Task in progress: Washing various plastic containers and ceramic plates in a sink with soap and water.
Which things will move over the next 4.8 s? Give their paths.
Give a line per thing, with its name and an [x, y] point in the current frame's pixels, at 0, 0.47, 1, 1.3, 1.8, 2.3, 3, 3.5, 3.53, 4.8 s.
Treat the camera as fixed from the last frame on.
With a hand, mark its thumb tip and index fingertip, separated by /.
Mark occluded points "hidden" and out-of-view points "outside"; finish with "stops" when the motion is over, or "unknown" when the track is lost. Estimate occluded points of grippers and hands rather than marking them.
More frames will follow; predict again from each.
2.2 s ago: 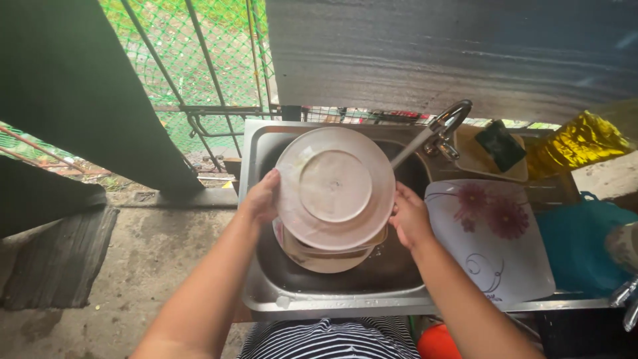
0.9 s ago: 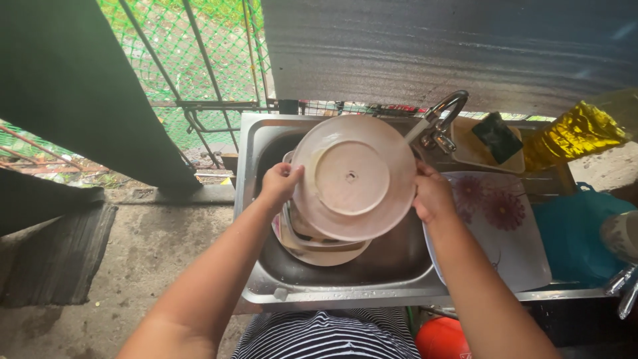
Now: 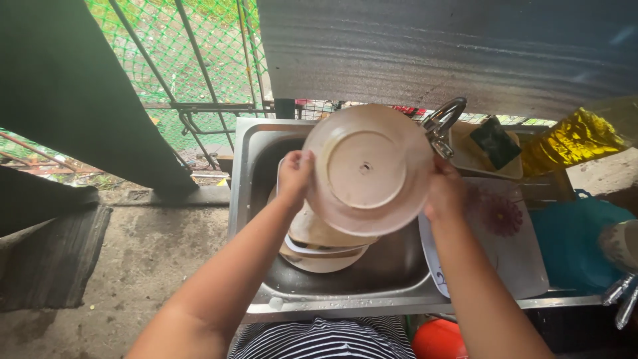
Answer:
round white plate with pink and orange roses: [368, 171] [340, 164] [370, 180] [350, 193] [367, 194] [334, 177] [336, 172] [396, 205] [397, 205] [371, 197]
left hand: [313, 155]/[311, 155] [271, 151]/[280, 152] [311, 139]/[325, 153] [298, 167]/[317, 177] [295, 155]/[326, 170] [270, 148]/[296, 150] [263, 147]/[287, 152] [338, 169]/[342, 181] [339, 166]/[342, 177] [317, 176]/[325, 180]
right hand: [423, 171]/[426, 154] [399, 168]/[395, 158] [424, 199]/[422, 181] [432, 228]/[406, 208] [337, 179]/[349, 145] [349, 181]/[350, 148] [376, 174]/[384, 150] [440, 210]/[440, 202] [440, 213]/[440, 205] [415, 203]/[418, 183]

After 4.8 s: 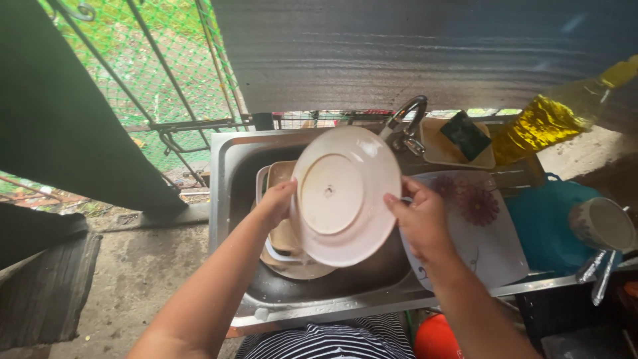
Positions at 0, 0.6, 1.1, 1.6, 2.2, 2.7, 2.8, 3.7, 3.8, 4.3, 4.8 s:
round white plate with pink and orange roses: [346, 195] [474, 214] [466, 228] stops
beige square plate: [284, 224] [284, 224] [284, 224] [284, 224] [322, 197] [328, 206] [324, 204] [329, 185] [315, 183] [335, 187] [321, 184]
left hand: [296, 180]/[305, 184] [368, 166]/[389, 193] [413, 213]/[402, 201] [414, 210]/[402, 210] [291, 201]/[268, 190] [291, 208]/[285, 211] [288, 205]/[284, 207] [290, 174]/[290, 168] [274, 174]/[274, 170] [294, 174]/[297, 168] [273, 173]/[278, 165]
right hand: [386, 196]/[387, 177] [534, 274]/[519, 252] [487, 295]/[474, 275] [502, 273]/[506, 260] [346, 218]/[371, 212] [373, 227]/[378, 246] [376, 228]/[374, 239] [293, 200]/[298, 161] [299, 207]/[292, 181] [304, 182]/[309, 155] [332, 181]/[345, 153]

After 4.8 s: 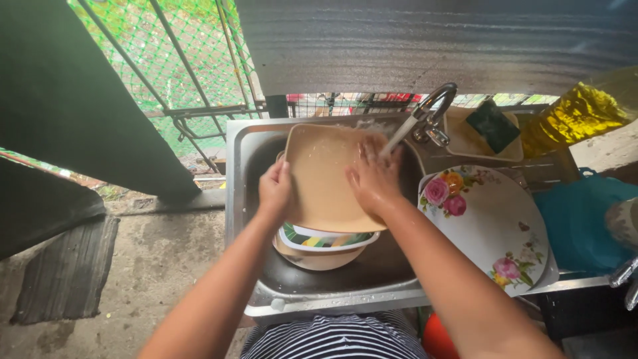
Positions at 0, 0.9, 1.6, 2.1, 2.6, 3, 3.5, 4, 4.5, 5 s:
beige square plate: [339, 178] [341, 167] [360, 174] [345, 169] [359, 163] [346, 154] [376, 181] [344, 185] [352, 172] [358, 183]
left hand: [286, 163]/[290, 155] [285, 160]/[291, 154] [321, 120]/[340, 130] [282, 144]/[305, 143] [308, 159]/[310, 162] [297, 159]/[295, 159] [329, 150]/[337, 166] [298, 158]/[308, 164] [286, 152]/[292, 152] [298, 153]/[308, 151]
right hand: [347, 173]/[361, 143] [369, 166]/[394, 124] [391, 213]/[373, 190] [407, 166]/[402, 156] [422, 157]/[414, 142] [401, 141]/[399, 134] [436, 187]/[431, 178] [413, 223]/[392, 217] [306, 204]/[306, 173] [319, 180]/[316, 147]

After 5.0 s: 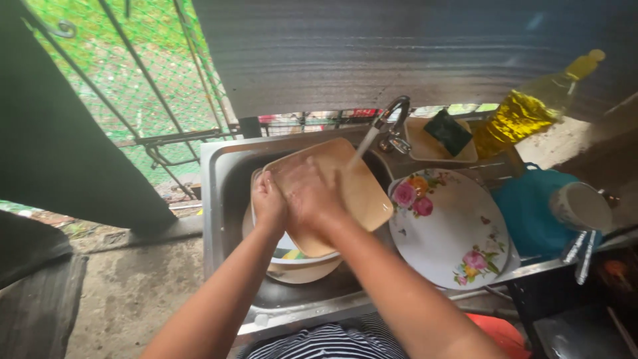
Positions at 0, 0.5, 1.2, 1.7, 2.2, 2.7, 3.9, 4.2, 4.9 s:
beige square plate: [329, 196] [311, 183] [325, 178] [330, 184] [366, 192] [461, 224] [460, 216] stops
white square plate with green and yellow leaf border: [294, 244] [294, 244] [294, 244] [294, 244] [294, 244] [294, 244] [327, 205] [370, 202] [316, 186]
left hand: [268, 173]/[277, 170] [256, 164]/[266, 167] [271, 146]/[294, 145] [279, 161]/[299, 164] [314, 180]/[331, 192] [404, 212]/[412, 198] [282, 213]/[261, 216] [302, 200]/[284, 226] [254, 179]/[275, 192]
right hand: [289, 197]/[283, 166] [353, 167]/[363, 153] [370, 213]/[357, 189] [386, 180]/[380, 176] [410, 206]/[410, 186] [526, 285]/[517, 277] [364, 215]/[358, 221] [394, 207]/[386, 208] [352, 172]/[372, 150]

